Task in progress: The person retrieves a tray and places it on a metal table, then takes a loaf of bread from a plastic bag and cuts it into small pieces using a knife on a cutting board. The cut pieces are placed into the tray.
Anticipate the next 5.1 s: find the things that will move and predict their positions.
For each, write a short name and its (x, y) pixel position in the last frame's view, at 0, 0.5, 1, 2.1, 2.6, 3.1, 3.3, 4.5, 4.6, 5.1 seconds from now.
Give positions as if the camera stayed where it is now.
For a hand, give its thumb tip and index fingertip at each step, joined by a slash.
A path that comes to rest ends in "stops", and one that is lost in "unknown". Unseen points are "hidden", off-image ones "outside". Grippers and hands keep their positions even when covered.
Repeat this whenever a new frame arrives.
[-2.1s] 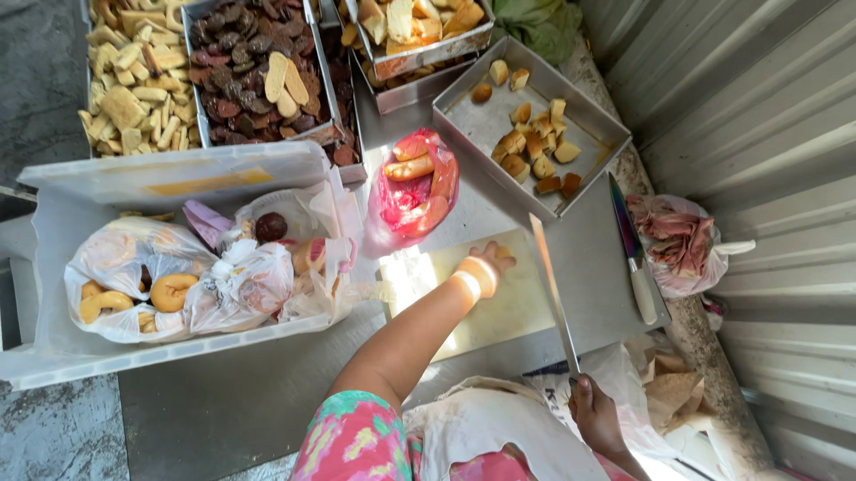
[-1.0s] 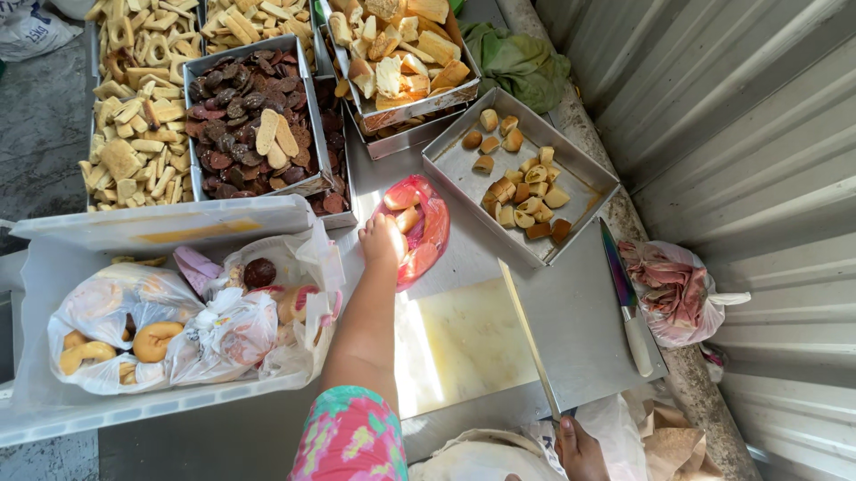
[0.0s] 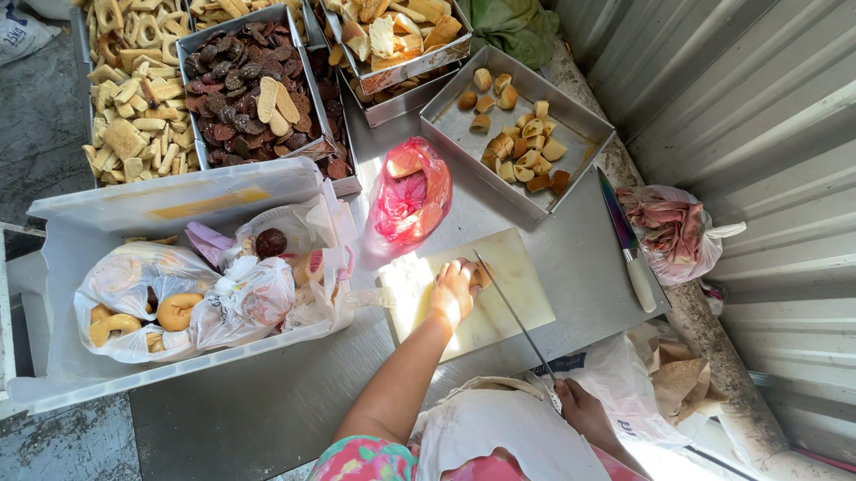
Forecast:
long serrated knife with orange handle: (524, 330) (517, 322) (516, 324) (503, 311) (528, 348) (517, 339) (507, 329) (570, 291) (569, 287) (550, 276)
small bread roll: (467, 278) (471, 276) (474, 278) (474, 276) (477, 277) (476, 278) (475, 278) (511, 201) (527, 156) hidden
small bread roll: (405, 162) (405, 162) (405, 162) (405, 162) (405, 162) (405, 162) (405, 162) (405, 162) (405, 162) (390, 149)
left hand: (478, 289)/(475, 264) (480, 288)/(475, 267) (482, 288)/(474, 268) (471, 290)/(467, 272) (472, 290)/(470, 273) (463, 293)/(460, 277) (462, 292)/(460, 276) (504, 227)/(534, 195) (510, 178)/(543, 146) (387, 152)/(388, 158)
right hand: (559, 381)/(559, 395) (550, 370)/(551, 382) (544, 365)/(545, 367) (535, 354)/(541, 362) (561, 401)/(565, 406) (555, 389)/(560, 395) (543, 375)/(548, 382) (590, 357)/(580, 379) (590, 350)/(579, 371) (573, 333)/(562, 353)

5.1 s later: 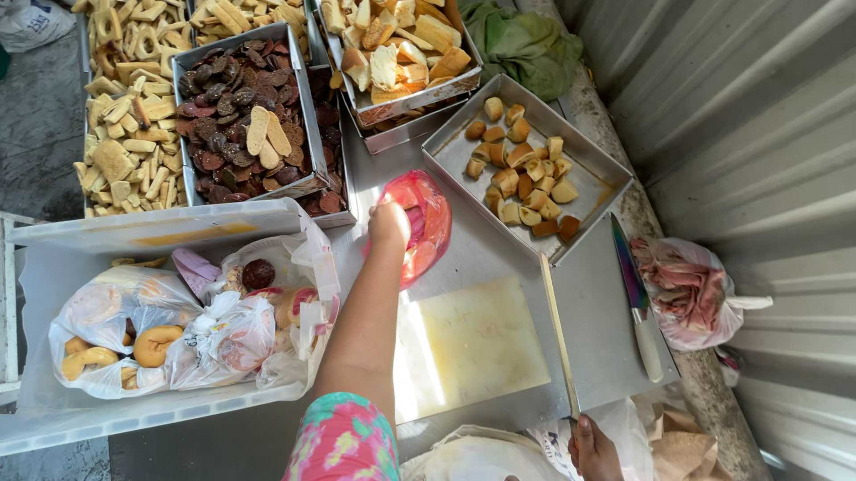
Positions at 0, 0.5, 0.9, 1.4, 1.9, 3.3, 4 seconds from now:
long serrated knife with orange handle: (560, 345) (547, 351) (545, 342) (531, 390) (534, 396) (501, 351) (534, 408)
small bread roll: (400, 196) (398, 193) (443, 253) (469, 340) (475, 342) (488, 336) (489, 335)
left hand: (397, 199)/(397, 204) (401, 198)/(402, 199) (430, 263)/(429, 246) (471, 350)/(457, 326) (488, 354)/(482, 328) (483, 354)/(476, 334) (469, 354)/(472, 334)
right hand: (582, 415)/(568, 433) (573, 414)/(559, 432) (572, 411)/(562, 429) (565, 456)/(564, 469) (573, 459)/(576, 469) (533, 406)/(539, 415) (571, 474)/outside

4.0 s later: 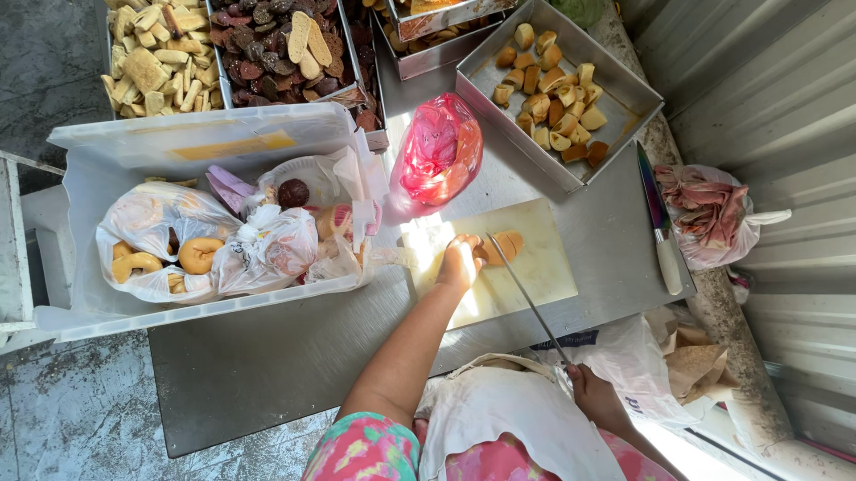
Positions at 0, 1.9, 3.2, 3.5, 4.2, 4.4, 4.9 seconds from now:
long serrated knife with orange handle: (538, 314) (589, 237) (551, 265) (545, 288) (523, 263) (548, 309) (537, 293)
small bread roll: (496, 249) (583, 110) hidden hidden hidden hidden hidden
small bread roll: hidden (437, 162) (490, 221) (492, 224) (496, 225) stops
left hand: (479, 262)/(482, 243) (430, 127)/(430, 128) (506, 243)/(492, 210) (502, 238)/(493, 214) (503, 240)/(493, 219) (505, 245)/(493, 219) (496, 246)/(489, 225)
right hand: (573, 367)/(573, 377) (610, 296)/(596, 326) (585, 322)/(581, 331) (580, 341)/(581, 357) (553, 309)/(553, 317) (582, 362)/(582, 371) (570, 340)/(573, 351)

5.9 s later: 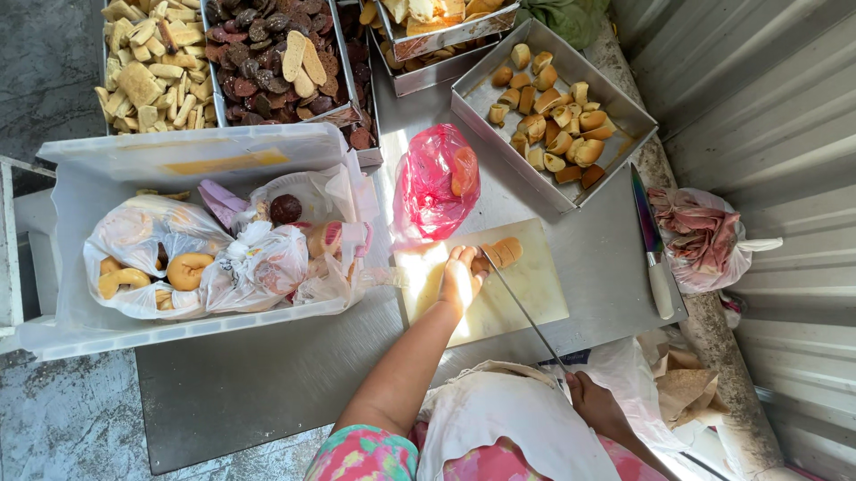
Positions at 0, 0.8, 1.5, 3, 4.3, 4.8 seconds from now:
long serrated knife with orange handle: (532, 323) (566, 352) hidden hidden (483, 213) (465, 207)
pink plastic bag: (437, 184) (437, 184) (437, 184) (537, 220) (680, 373) (674, 379)
small bread roll: (495, 255) (497, 253) (552, 103) hidden hidden hidden
small bread roll: (464, 171) (464, 171) (464, 171) hidden (491, 241) (468, 256)
left hand: (486, 274)/(479, 256) (482, 271)/(494, 239) (555, 133)/(557, 75) (528, 225)/(530, 207) (477, 255)/(472, 240) (467, 288)/(463, 253)
right hand: (570, 374)/(573, 382) (598, 401)/(596, 413) outside/(588, 5) (536, 237)/(545, 211) (637, 374)/(634, 369) (526, 265)/(532, 243)

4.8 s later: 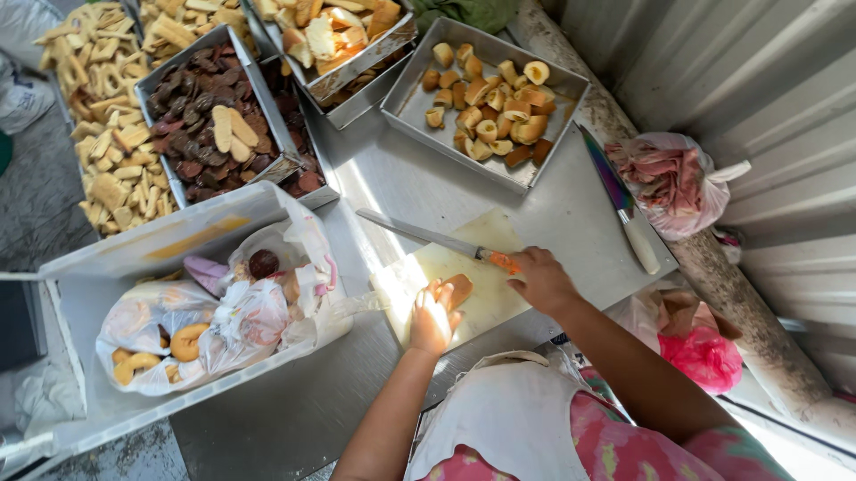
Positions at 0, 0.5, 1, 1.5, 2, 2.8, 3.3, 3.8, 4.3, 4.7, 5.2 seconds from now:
long serrated knife with orange handle: (441, 240) (453, 241) (503, 264) (503, 282) (507, 296) (540, 322) (502, 300) (526, 318) (510, 311) (460, 269) (557, 335)
small bread roll: (451, 293) (447, 291) (448, 282) (453, 265) (452, 259) (457, 263) (458, 262) (456, 263) (459, 263) stops
left hand: (463, 318)/(451, 285) (476, 340)/(467, 282) (462, 303)/(444, 263) (464, 273)/(450, 247) (465, 270)/(454, 251) (470, 275)/(453, 251) (463, 276)/(452, 261) (465, 276)/(453, 263) (457, 280)/(449, 267) (454, 279)/(447, 267) (462, 277)/(480, 241)
right hand: (515, 283)/(516, 259) (519, 287)/(519, 275) (554, 327)/(553, 327) (547, 327)/(555, 326) (550, 340)/(557, 341) (586, 371)/(592, 372) (546, 341)/(554, 345) (568, 368)/(574, 364) (560, 353)/(569, 360) (501, 305)/(510, 314) (598, 377)/(603, 390)

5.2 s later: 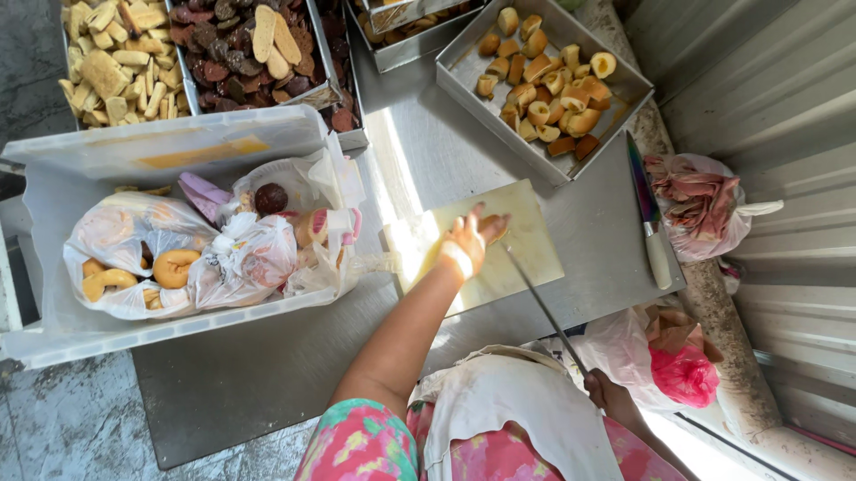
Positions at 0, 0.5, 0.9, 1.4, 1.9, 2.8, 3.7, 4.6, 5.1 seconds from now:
long serrated knife with orange handle: (554, 323) (579, 243) (518, 244) (495, 245) (513, 243) (482, 251) (439, 209) (441, 130) (432, 48)
small bread roll: (487, 230) (539, 80) hidden hidden hidden hidden hidden hidden hidden
clear and pink printed bag of bread: (312, 234) (312, 234) (312, 234) (293, 218) (251, 174) (430, 195) (442, 207) (433, 207) (393, 162)
left hand: (473, 250)/(499, 218) (523, 127)/(556, 85) (259, 168)/(264, 150) (306, 231)/(298, 194) (240, 173)/(208, 132) (415, 187)/(399, 186) (409, 200)/(410, 210) (405, 203)/(411, 208) (378, 165)/(395, 151)
right hand: (584, 369)/(585, 383) (592, 311)/(578, 324) (539, 293)/(531, 309) (521, 298)/(518, 315) (536, 303)/(530, 318) (521, 311)/(516, 318) (482, 263)/(484, 276) (452, 211)/(479, 178) (447, 151)/(468, 135)

